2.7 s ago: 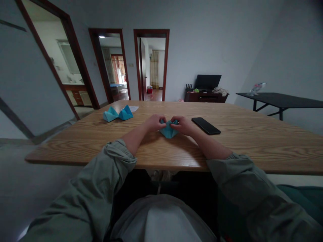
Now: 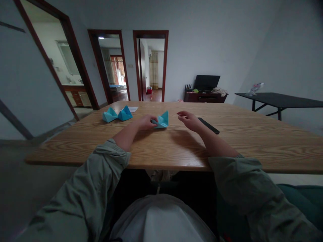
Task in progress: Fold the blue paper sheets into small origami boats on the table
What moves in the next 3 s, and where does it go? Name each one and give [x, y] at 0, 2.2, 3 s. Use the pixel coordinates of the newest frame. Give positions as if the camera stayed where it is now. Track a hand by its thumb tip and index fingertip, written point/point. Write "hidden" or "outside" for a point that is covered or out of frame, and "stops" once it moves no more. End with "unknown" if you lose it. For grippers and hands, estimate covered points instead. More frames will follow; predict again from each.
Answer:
light blue origami paper boat: [161, 122] [139, 113] [139, 113]
right hand: [179, 118]/[176, 115] [176, 130]/[176, 131] [165, 134]/[162, 132]

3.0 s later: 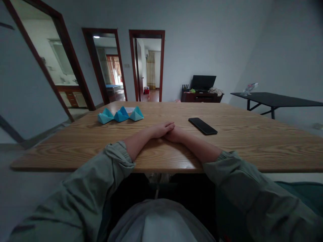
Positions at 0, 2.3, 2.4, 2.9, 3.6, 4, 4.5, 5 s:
light blue origami paper: [105, 117] [152, 101] [154, 103] [160, 123] [161, 123] [163, 117] [161, 117] [165, 114]
left hand: [174, 126]/[175, 123] [146, 110]/[143, 107] [147, 112]/[146, 109] [152, 128]/[152, 114] [159, 128]/[160, 126] [164, 118]/[163, 118] [162, 116]/[160, 118] [170, 117]/[167, 109]

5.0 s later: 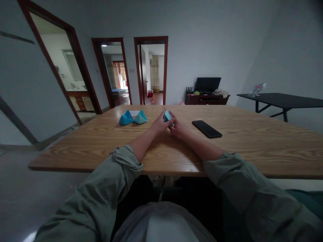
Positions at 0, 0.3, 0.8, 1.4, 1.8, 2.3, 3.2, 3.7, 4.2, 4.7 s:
light blue origami paper: [168, 118] [169, 117] [168, 121] [164, 126] [165, 125] [166, 129] [168, 121] [171, 116] [167, 124] [166, 127]
left hand: [174, 121]/[170, 112] [171, 121]/[170, 109] [161, 122]/[166, 117] [165, 127]/[165, 120] [166, 121]/[166, 119] [166, 126]/[165, 126] [165, 119]/[162, 114] [167, 120]/[163, 115] [164, 118]/[162, 111] [165, 119]/[163, 116]
right hand: [168, 124]/[170, 112] [171, 122]/[169, 112] [173, 122]/[168, 116] [170, 127]/[168, 125] [171, 126]/[171, 121] [170, 129]/[170, 130] [171, 124]/[171, 123] [172, 122]/[172, 123] [175, 120]/[177, 110] [173, 125]/[171, 121]

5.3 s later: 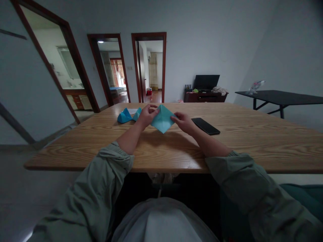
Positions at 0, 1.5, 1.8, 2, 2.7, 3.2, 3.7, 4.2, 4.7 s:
light blue origami paper: [163, 119] [167, 121] [167, 122] [168, 122] [163, 113] [164, 112] [160, 110] [161, 110] [162, 116]
left hand: [160, 110]/[158, 109] [163, 114]/[161, 109] [165, 116]/[162, 111] [164, 117]/[161, 111] [155, 111]/[153, 106] [148, 106]/[150, 105] [149, 105]/[150, 108] [151, 106]/[152, 108] [157, 116]/[159, 112]
right hand: [171, 117]/[171, 120] [170, 118]/[168, 113] [169, 120]/[170, 113] [171, 119]/[172, 112] [169, 122]/[167, 123] [175, 117]/[174, 118] [177, 115]/[174, 116] stops

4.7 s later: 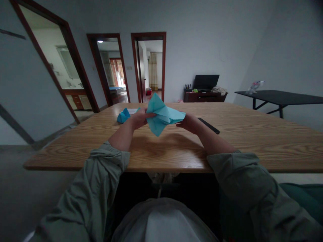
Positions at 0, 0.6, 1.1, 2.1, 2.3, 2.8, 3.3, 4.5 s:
light blue origami paper: [162, 115] [163, 115] [166, 115] [162, 110] [158, 109] [160, 107] [158, 113] [169, 111]
left hand: [156, 115]/[158, 111] [157, 118]/[160, 112] [163, 114]/[163, 112] [157, 111]/[156, 109] [150, 108]/[149, 105] [146, 107]/[144, 105] [147, 107]/[147, 107] [147, 104]/[146, 105]
right hand: [177, 115]/[175, 115] [179, 115]/[175, 116] [175, 116]/[173, 119] [169, 119]/[169, 120] [174, 116]/[171, 115] [180, 113]/[178, 111] [176, 121]/[175, 119] [200, 100]/[200, 99]

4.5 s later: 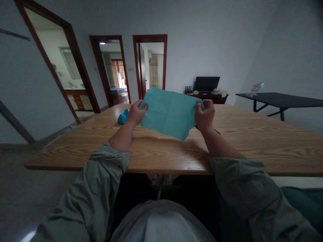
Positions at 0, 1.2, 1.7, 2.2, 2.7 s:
light blue origami paper: [169, 113] [173, 124] [171, 125] [170, 126] [170, 127]
left hand: [148, 105]/[147, 106] [172, 125]/[172, 122] unknown
right hand: [200, 102]/[200, 101] [163, 134]/[164, 125] unknown

